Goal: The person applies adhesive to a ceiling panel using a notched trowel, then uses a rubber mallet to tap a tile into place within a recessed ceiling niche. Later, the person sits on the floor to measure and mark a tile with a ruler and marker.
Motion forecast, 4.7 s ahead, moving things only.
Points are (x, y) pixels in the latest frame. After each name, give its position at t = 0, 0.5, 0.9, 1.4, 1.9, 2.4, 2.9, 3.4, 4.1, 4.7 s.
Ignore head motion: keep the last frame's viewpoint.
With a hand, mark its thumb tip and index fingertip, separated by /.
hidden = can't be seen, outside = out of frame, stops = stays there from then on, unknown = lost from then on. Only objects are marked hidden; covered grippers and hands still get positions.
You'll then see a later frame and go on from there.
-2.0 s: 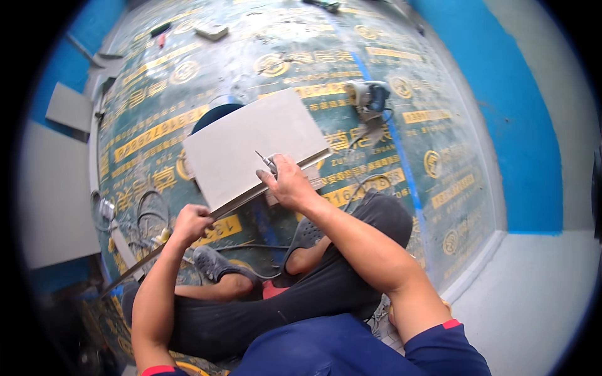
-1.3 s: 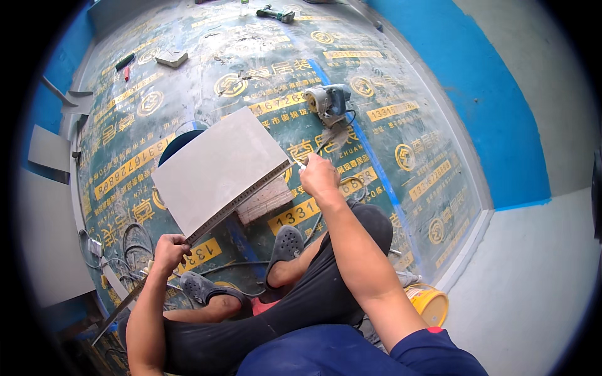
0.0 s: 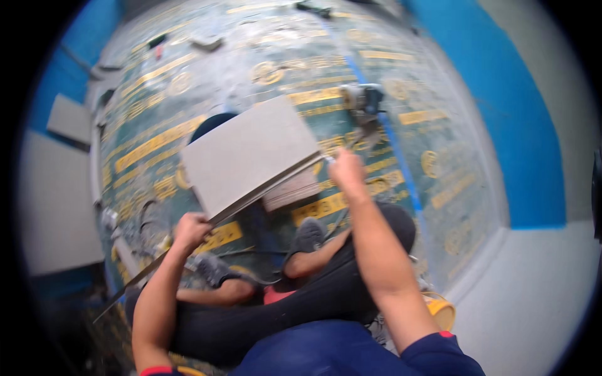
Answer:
long steel ruler: (209, 224) (209, 225) (211, 224) (207, 224) (194, 238) (194, 236) (194, 237) (193, 236) (193, 237) (157, 194)
marker pen: (329, 159) (354, 140) (347, 145) (330, 154) (335, 152) (332, 150) (331, 149) (328, 149) (325, 150) (339, 168)
left hand: (210, 228)/(212, 229) (210, 229)/(211, 229) (209, 229)/(211, 229) (212, 230)/(214, 228) (214, 226)/(220, 224) (214, 226)/(221, 222) (214, 226)/(221, 222) (213, 226)/(221, 223) (212, 226)/(220, 225) (166, 191)/(167, 188)
right hand: (339, 163)/(339, 159) (356, 145)/(359, 142) (349, 150)/(350, 147) (341, 159)/(339, 157) (340, 156)/(341, 153) (338, 154)/(339, 153) (336, 152)/(338, 152) (330, 153)/(331, 152) (328, 154)/(329, 152) (344, 138)/(333, 155)

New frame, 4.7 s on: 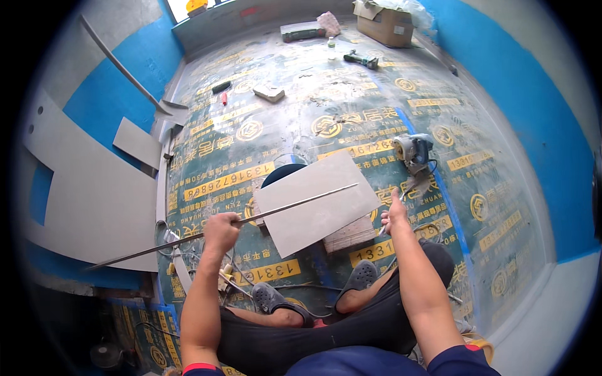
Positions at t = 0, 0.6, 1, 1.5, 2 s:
shorter grey tile: (317, 202) (314, 193) (294, 161) (250, 142) (267, 151)
long steel ruler: (230, 224) (190, 154) (153, 130) (169, 195) (131, 150)
marker pen: (391, 214) (358, 212) (354, 154) (273, 158) (297, 168)
left hand: (239, 223)/(239, 220) (200, 152)/(194, 149) (171, 110)/(168, 115) (178, 181)/(176, 187) (134, 146)/(129, 149)
right hand: (395, 188)/(387, 203) (344, 198)/(344, 207) (337, 147)/(339, 150) (268, 144)/(270, 148) (294, 157)/(291, 164)

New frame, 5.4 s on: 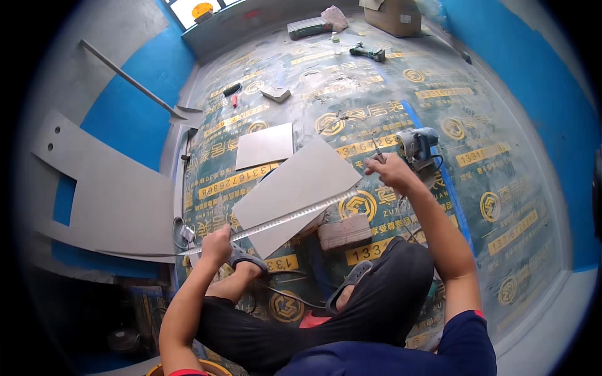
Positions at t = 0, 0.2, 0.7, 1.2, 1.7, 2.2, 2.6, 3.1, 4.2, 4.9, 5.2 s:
long steel ruler: (230, 238) (238, 254) (249, 264) (252, 268) (257, 265) (255, 267) (255, 267) (261, 261) (262, 263) (223, 223) (224, 222)
marker pen: (380, 155) (356, 165) (312, 206) (308, 208) (324, 162) (363, 140) (377, 162) (382, 178) (373, 182) (346, 162) (336, 158)
left hand: (226, 237)/(226, 234) (239, 249)/(239, 247) (257, 256)/(256, 253) (265, 261)/(265, 262) (268, 261)/(270, 262) (268, 261)/(270, 262) (268, 262)/(270, 262) (266, 264)/(266, 265) (265, 264)/(266, 265) (233, 221)/(235, 222) (236, 217)/(238, 217)
right hand: (367, 162)/(368, 169) (342, 176)/(350, 180) (310, 218)/(318, 211) (308, 222)/(316, 213) (316, 175)/(324, 160) (367, 152)/(358, 148) (359, 157)/(357, 166) (365, 180)/(364, 183) (358, 185)/(360, 188) (330, 163)/(332, 164) (321, 159)/(322, 161)

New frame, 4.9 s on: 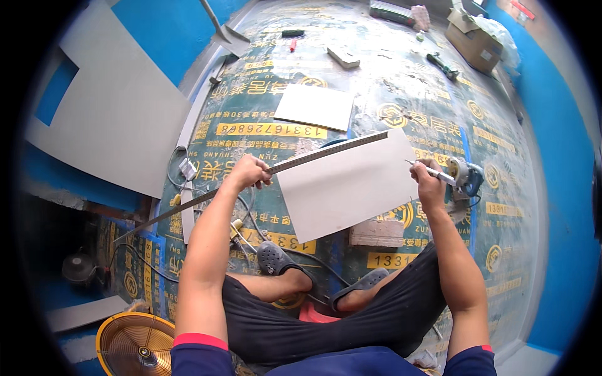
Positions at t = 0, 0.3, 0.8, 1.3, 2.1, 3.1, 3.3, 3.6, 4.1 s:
long steel ruler: (254, 176) (257, 178) (256, 180) (262, 179) (255, 181) (239, 154) (236, 136) (225, 163) (225, 163)
marker pen: (433, 172) (424, 162) (421, 156) (419, 152) (402, 147) (424, 144) (403, 145) (324, 227) (360, 214)
left hand: (267, 178)/(269, 178) (272, 173)/(273, 174) (273, 173)/(273, 175) (273, 174)/(272, 174) (268, 175)/(268, 175) (247, 154)/(245, 149) (258, 138)/(253, 126) (321, 220)/(322, 214) (292, 205)/(295, 209)
right hand: (418, 164)/(415, 166) (408, 155)/(406, 157) (406, 149)/(403, 150) (401, 144)/(398, 145) (389, 138)/(388, 138) (413, 134)/(410, 135) (384, 143)/(384, 157) (322, 246)/(336, 247) (362, 226)/(354, 219)

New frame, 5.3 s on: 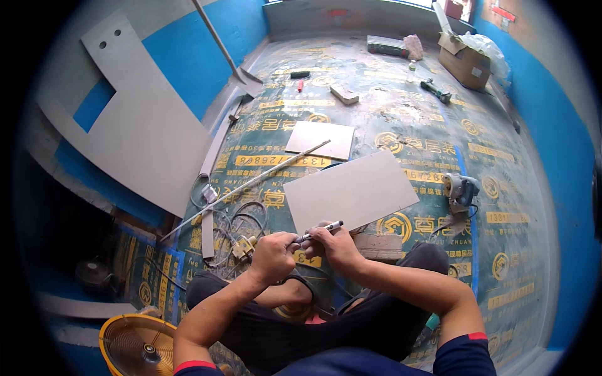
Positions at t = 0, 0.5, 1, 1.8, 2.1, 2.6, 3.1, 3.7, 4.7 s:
longer grey tile: (351, 195) (351, 195) (353, 204) (207, 257) hidden hidden hidden hidden hidden
marker pen: (319, 232) (244, 187) hidden hidden hidden hidden hidden hidden hidden
left hand: (294, 245)/(297, 243) (239, 261)/(228, 249) (290, 238)/(290, 240) outside unknown
right hand: (313, 227)/(309, 236) (323, 242)/(322, 255) (364, 231)/(359, 241) (226, 228)/(239, 245) unknown

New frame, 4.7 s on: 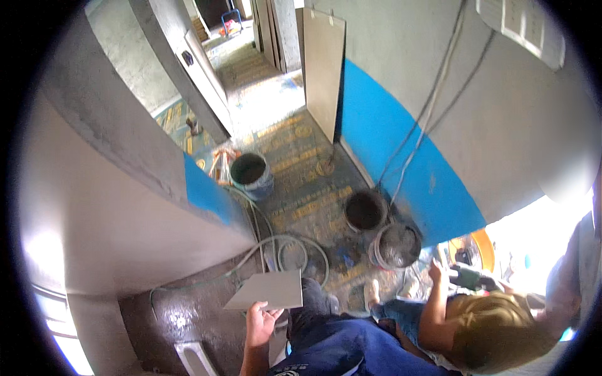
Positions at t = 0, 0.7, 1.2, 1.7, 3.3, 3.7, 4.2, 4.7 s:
longer grey tile: (268, 290) (265, 143) (247, 98) (240, 65) (226, 29) (216, 33) (203, 37) (193, 43)
left hand: (267, 300)/(271, 292) (261, 145)/(268, 146) (241, 96)/(246, 100) (235, 65)/(240, 65) (224, 29)/(226, 30) (216, 33)/(217, 33) (202, 36)/(203, 38) (194, 42)/(194, 44)
right hand: (393, 259)/(392, 263) (353, 179)/(356, 184) (322, 91)/(325, 94) (305, 79)/(307, 82) (255, 26)/(256, 27) (250, 26)/(251, 26) (241, 27)/(242, 27) (198, 32)/(198, 33)

